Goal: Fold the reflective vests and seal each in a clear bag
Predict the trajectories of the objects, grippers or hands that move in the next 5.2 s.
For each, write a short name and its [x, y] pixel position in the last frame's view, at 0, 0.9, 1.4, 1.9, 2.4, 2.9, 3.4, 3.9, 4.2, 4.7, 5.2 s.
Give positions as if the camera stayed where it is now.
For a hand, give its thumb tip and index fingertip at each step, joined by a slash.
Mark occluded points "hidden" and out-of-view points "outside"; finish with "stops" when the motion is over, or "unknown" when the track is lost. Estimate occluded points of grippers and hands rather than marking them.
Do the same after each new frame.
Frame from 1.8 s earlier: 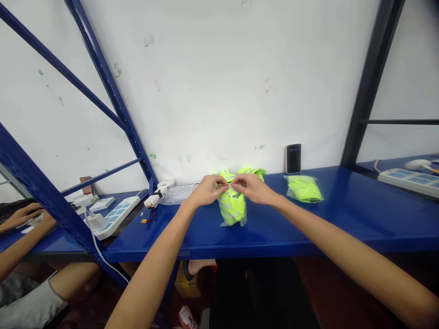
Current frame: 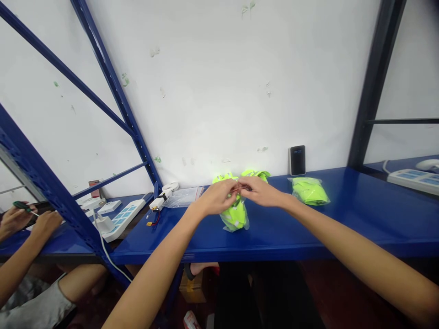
neon vest in clear zip bag: [235, 214] [251, 221] [271, 193] [282, 187] stops
neon reflective strap vest: [223, 188] [223, 188] [223, 188] [224, 193] [213, 196] [231, 193] [228, 203] [217, 187] [230, 236] [237, 241] [236, 245]
left hand: [236, 194]/[236, 196] [244, 229]/[238, 233] [219, 199]/[216, 186] [214, 198]/[214, 196] [203, 193]/[206, 191] [216, 199]/[212, 186] [230, 206]/[230, 192] [221, 178]/[219, 175] [221, 174]/[217, 165] [217, 190]/[219, 201] [213, 191]/[216, 200]
right hand: [240, 191]/[244, 196] [267, 244]/[271, 244] [285, 206]/[269, 196] [244, 199]/[239, 186] [223, 195]/[224, 187] [244, 179]/[238, 181] [230, 193]/[228, 197] [233, 183]/[230, 162] [230, 174]/[228, 165] [229, 199]/[228, 199] [231, 201]/[227, 197]

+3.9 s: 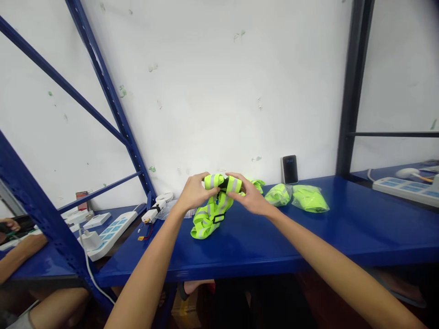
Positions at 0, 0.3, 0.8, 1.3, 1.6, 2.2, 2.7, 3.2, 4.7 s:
neon reflective strap vest: [215, 203] [226, 245] [233, 253] [233, 258] [233, 258] [226, 258] [220, 253] [217, 258] [224, 230]
left hand: [217, 188]/[215, 185] [217, 184]/[213, 175] [213, 200]/[215, 211] [209, 201]/[212, 211] [216, 207]/[214, 201] [214, 207]/[212, 200] [206, 200]/[209, 199] [203, 202]/[207, 202] unknown
right hand: [229, 193]/[226, 173] [226, 184]/[224, 175] [225, 210]/[224, 209] [227, 211]/[223, 207] [229, 209]/[225, 204] [227, 201]/[224, 200] [222, 196]/[222, 195] [216, 203]/[215, 201] [224, 206]/[220, 198]

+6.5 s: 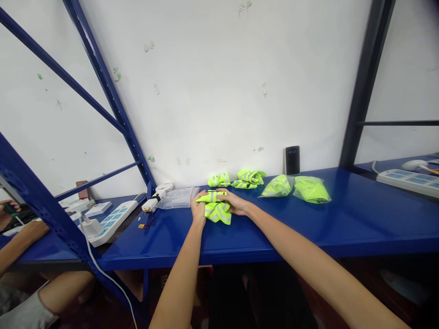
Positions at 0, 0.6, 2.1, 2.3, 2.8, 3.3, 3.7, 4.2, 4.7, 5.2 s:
neon reflective strap vest: [216, 206] [217, 198] [219, 195] [220, 193] [220, 192] [220, 194] [218, 195] [225, 192] [221, 193] [219, 198]
clear zip bag: [176, 198] [176, 198] [176, 198] [176, 198] [176, 198] [176, 198] [176, 198] [179, 198] [183, 200] [192, 204]
left hand: [206, 200]/[207, 195] [208, 193]/[201, 187] [213, 201]/[212, 196] [211, 203]/[212, 196] [215, 194]/[206, 186] [218, 196]/[210, 190] [215, 193]/[210, 190] [195, 201]/[187, 195] [198, 201]/[199, 200] [207, 200]/[211, 201]

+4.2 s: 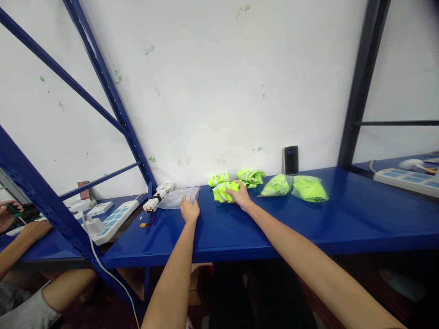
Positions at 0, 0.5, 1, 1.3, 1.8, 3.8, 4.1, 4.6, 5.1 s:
clear zip bag: [180, 196] [184, 199] [193, 202] [194, 204] [196, 205] [192, 211] stops
left hand: [196, 200]/[188, 194] [199, 200]/[199, 199] [208, 199]/[211, 200] [211, 198]/[213, 199] [220, 207]/[216, 191] [216, 205]/[213, 191] [217, 207]/[215, 189] [218, 203]/[213, 191] [219, 206]/[218, 192]
right hand: [225, 192]/[231, 183] [224, 191]/[227, 186] [221, 193]/[224, 189] [225, 191]/[230, 184] [224, 190]/[230, 185] [223, 189]/[222, 191] stops

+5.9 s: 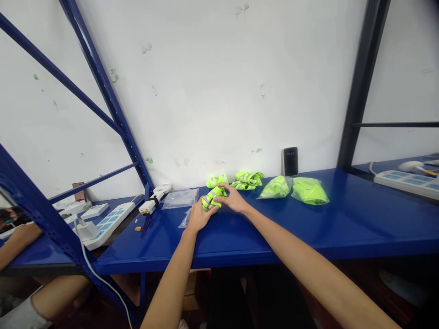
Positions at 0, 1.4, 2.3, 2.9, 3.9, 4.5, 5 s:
neon reflective strap vest: [213, 198] [211, 200] [194, 211] [207, 213] [208, 223] stops
clear zip bag: [189, 218] [201, 206] [193, 210] [207, 210] [208, 221] stops
left hand: [218, 206]/[212, 201] [216, 196]/[214, 196] [207, 185]/[213, 191] [198, 176]/[211, 185] [215, 195]/[216, 204] [213, 194]/[216, 198] [215, 198]/[215, 204]
right hand: [216, 199]/[215, 187] [218, 187]/[215, 187] [205, 212]/[203, 205] [216, 193]/[222, 195] [218, 202]/[219, 206] stops

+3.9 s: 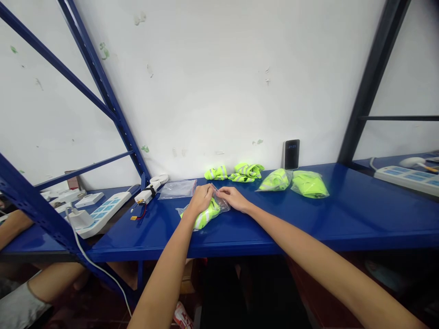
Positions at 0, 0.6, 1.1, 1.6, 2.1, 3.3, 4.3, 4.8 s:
neon reflective strap vest: [206, 214] [206, 213] [206, 213] [206, 214] [205, 211] [208, 224] [205, 221] [216, 227]
clear zip bag: [205, 212] [205, 211] [205, 212] [205, 212] [206, 208] [207, 223] [205, 221] [215, 226]
left hand: [213, 186]/[214, 196] [211, 186]/[214, 190] [213, 189]/[213, 196] [213, 191]/[215, 195] [212, 186]/[214, 189] [211, 199]/[212, 202] [215, 197]/[214, 200] [213, 202]/[210, 207]
right hand: [216, 194]/[217, 197] [215, 195]/[217, 198] [215, 196]/[216, 198] [214, 196]/[216, 198] [218, 191]/[218, 197] [215, 199]/[213, 204] [216, 198]/[217, 201] [232, 204]/[234, 208]

